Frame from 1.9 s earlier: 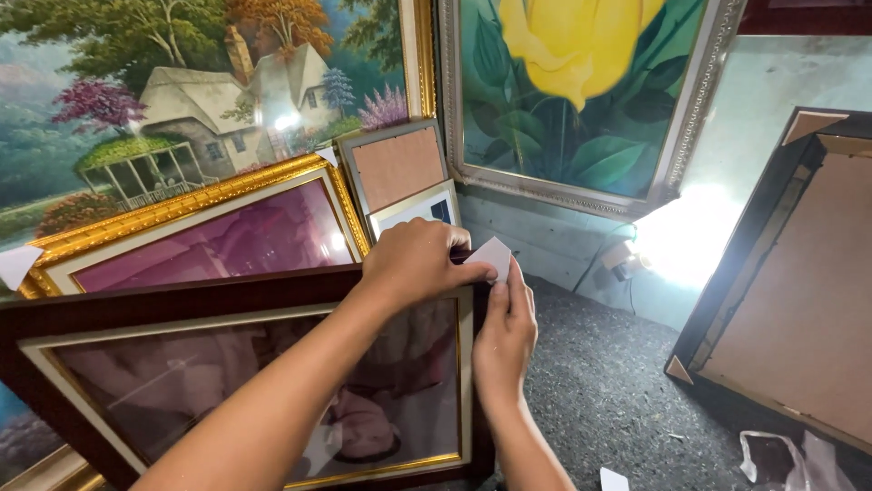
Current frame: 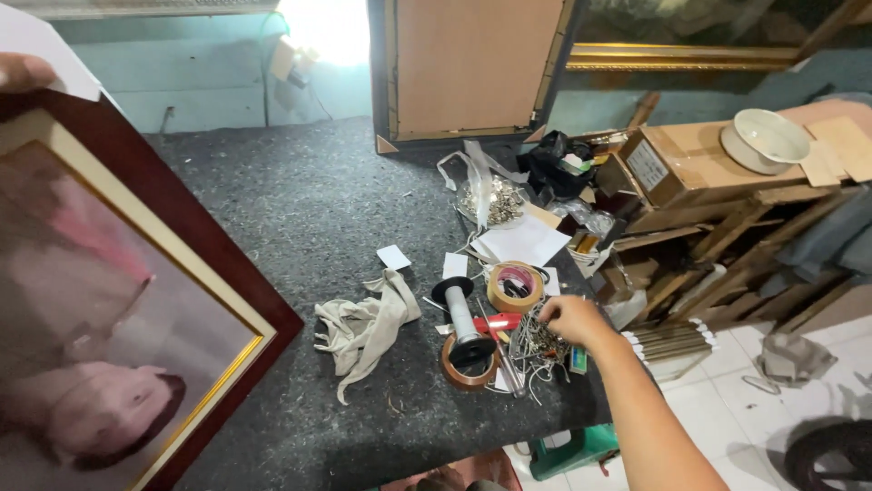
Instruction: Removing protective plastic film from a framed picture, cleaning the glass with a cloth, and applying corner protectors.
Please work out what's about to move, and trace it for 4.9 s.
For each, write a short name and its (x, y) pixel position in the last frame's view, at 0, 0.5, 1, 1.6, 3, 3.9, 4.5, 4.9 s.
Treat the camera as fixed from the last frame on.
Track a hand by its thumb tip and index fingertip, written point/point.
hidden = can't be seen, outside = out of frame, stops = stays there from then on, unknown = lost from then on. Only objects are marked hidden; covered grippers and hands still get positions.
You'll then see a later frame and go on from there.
dark wood framed portrait of a couple: hidden hidden (80, 322) (36, 410) outside outside outside outside
metal stapler with orange tip: hidden hidden (551, 332) (481, 216) (521, 306) (519, 333) (539, 299) (520, 338)
white paper corner protector: hidden hidden (60, 55) (168, 80) (548, 351) (569, 375) (569, 376) (577, 387)
right hand: (553, 327)/(542, 321) (500, 340)/(524, 336) (544, 339)/(557, 356) (476, 204)/(460, 201) (540, 340)/(494, 290) (538, 353)/(509, 320) (542, 295)/(528, 312) (539, 359)/(499, 334)

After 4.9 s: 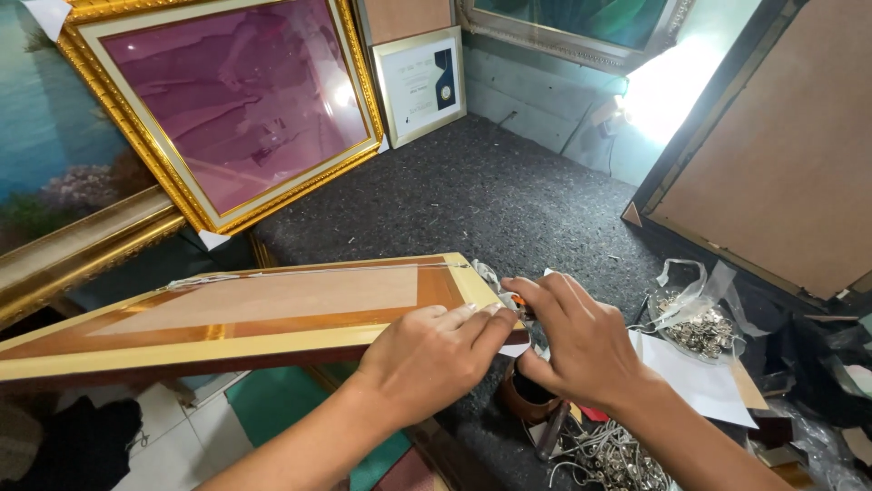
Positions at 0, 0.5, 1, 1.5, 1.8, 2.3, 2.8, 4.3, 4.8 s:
dark wood framed portrait of a couple: (259, 311) (256, 308) (255, 303) (243, 287) (201, 209) (238, 132) (265, 124) (213, 173) (185, 284)
metal stapler with orange tip: (523, 311) (519, 305) (516, 302) (554, 271) (532, 207) (515, 108) (503, 82) (562, 216) (483, 294)
white paper corner protector: (514, 346) (510, 339) (512, 332) (513, 307) (485, 199) (476, 79) (473, 55) (487, 189) (466, 325)
left hand: (492, 333)/(506, 313) (485, 327)/(500, 305) (485, 319)/(495, 309) (489, 298)/(496, 281) (462, 207)/(482, 175) (463, 67)/(467, 59) (468, 47)/(467, 45) (477, 188)/(480, 167) (445, 328)/(450, 308)
right hand: (526, 345)/(510, 287) (521, 340)/(507, 283) (524, 327)/(515, 286) (526, 315)/(529, 243) (486, 216)/(498, 190) (476, 91)/(487, 105) (480, 72)/(486, 39) (535, 146)/(534, 181) (466, 334)/(458, 274)

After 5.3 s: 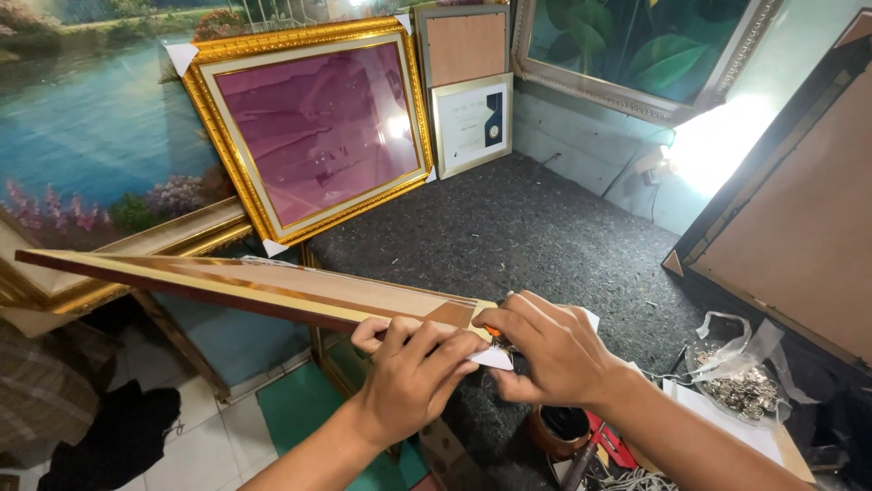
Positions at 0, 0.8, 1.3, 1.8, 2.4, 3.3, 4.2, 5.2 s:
dark wood framed portrait of a couple: (279, 293) (277, 296) (289, 228) (366, 192) (381, 179) (458, 124) (414, 125) (433, 133)
metal stapler with orange tip: (499, 338) (528, 309) (555, 234) (574, 131) (566, 77) (572, 123) (563, 352) (635, 324)
white paper corner protector: (493, 357) (485, 355) (517, 221) (547, 126) (540, 74) (548, 10) (505, 18) (529, 21)
white paper corner protector: (584, 319) (584, 319) (584, 319) (584, 319) (584, 319) (584, 319) (584, 319) (604, 329)
left hand: (471, 358)/(482, 344) (468, 362)/(471, 334) (492, 234)/(500, 201) (280, 123)/(241, 90) (220, 135)/(231, 143) (373, 119)/(378, 131) (351, 115)/(352, 129) unknown
right hand: (488, 370)/(483, 321) (538, 350)/(507, 313) (514, 222)/(522, 212) (558, 113)/(558, 123) (550, 64)/(547, 91) (581, 103)/(579, 98) (565, 318)/(570, 317) (616, 327)/(619, 324)

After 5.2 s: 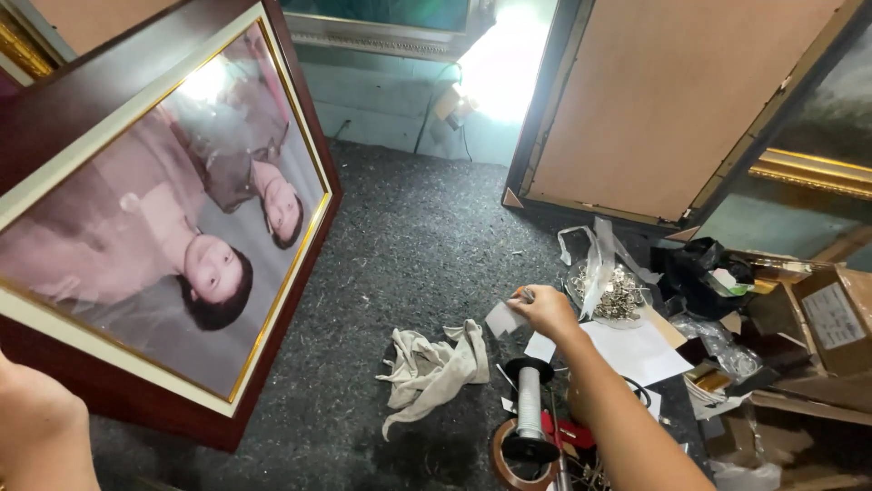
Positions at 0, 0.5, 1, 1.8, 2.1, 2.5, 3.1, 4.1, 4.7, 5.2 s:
dark wood framed portrait of a couple: (147, 226) (172, 226) (108, 281) (85, 295) (122, 250) (139, 250) (136, 255) (99, 278) (123, 269) (122, 276)
metal stapler with orange tip: (526, 297) (449, 255) hidden (56, 269) (366, 284) (462, 331) hidden hidden (417, 385) (417, 385)
white paper corner protector: (503, 319) (409, 269) hidden outside (339, 330) (401, 307) stops
off-white cleaning cloth: (433, 371) (433, 371) (433, 371) (433, 371) (433, 371) (433, 371) (384, 357) (74, 223) (83, 262) (120, 226)
right hand: (513, 310)/(511, 304) (423, 247)/(417, 234) outside (148, 220)/(140, 198) (367, 286)/(363, 280) (459, 337)/(459, 316) (399, 335)/(391, 328) (61, 283)/outside (50, 312)/outside (67, 264)/outside

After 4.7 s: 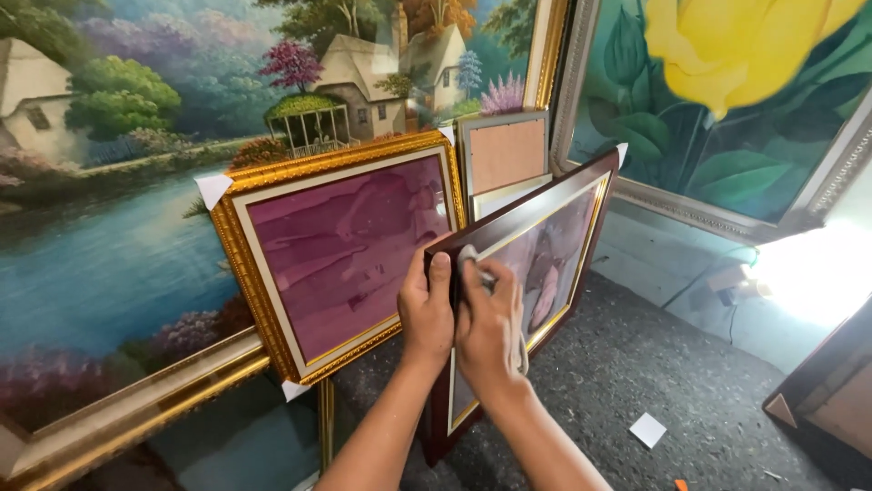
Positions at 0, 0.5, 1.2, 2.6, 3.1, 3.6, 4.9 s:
dark wood framed portrait of a couple: (529, 297) (527, 301) (530, 281) (510, 278) stops
white paper corner protector: (623, 154) (620, 155) (623, 142) (610, 134) (612, 139) stops
off-white cleaning cloth: (490, 284) (511, 274) (482, 260) (527, 223) (546, 209) (556, 188) (541, 208)
left hand: (439, 256)/(449, 242) (438, 248)/(451, 238) (512, 171)/(480, 202) (528, 205)/(512, 183) (526, 212)/(517, 187) stops
right hand: (466, 301)/(464, 260) (481, 281)/(477, 245) (472, 283)/(470, 245) (522, 235)/(517, 209) (536, 220)/(541, 193) (547, 201)/(554, 174) (543, 217)/(549, 195)

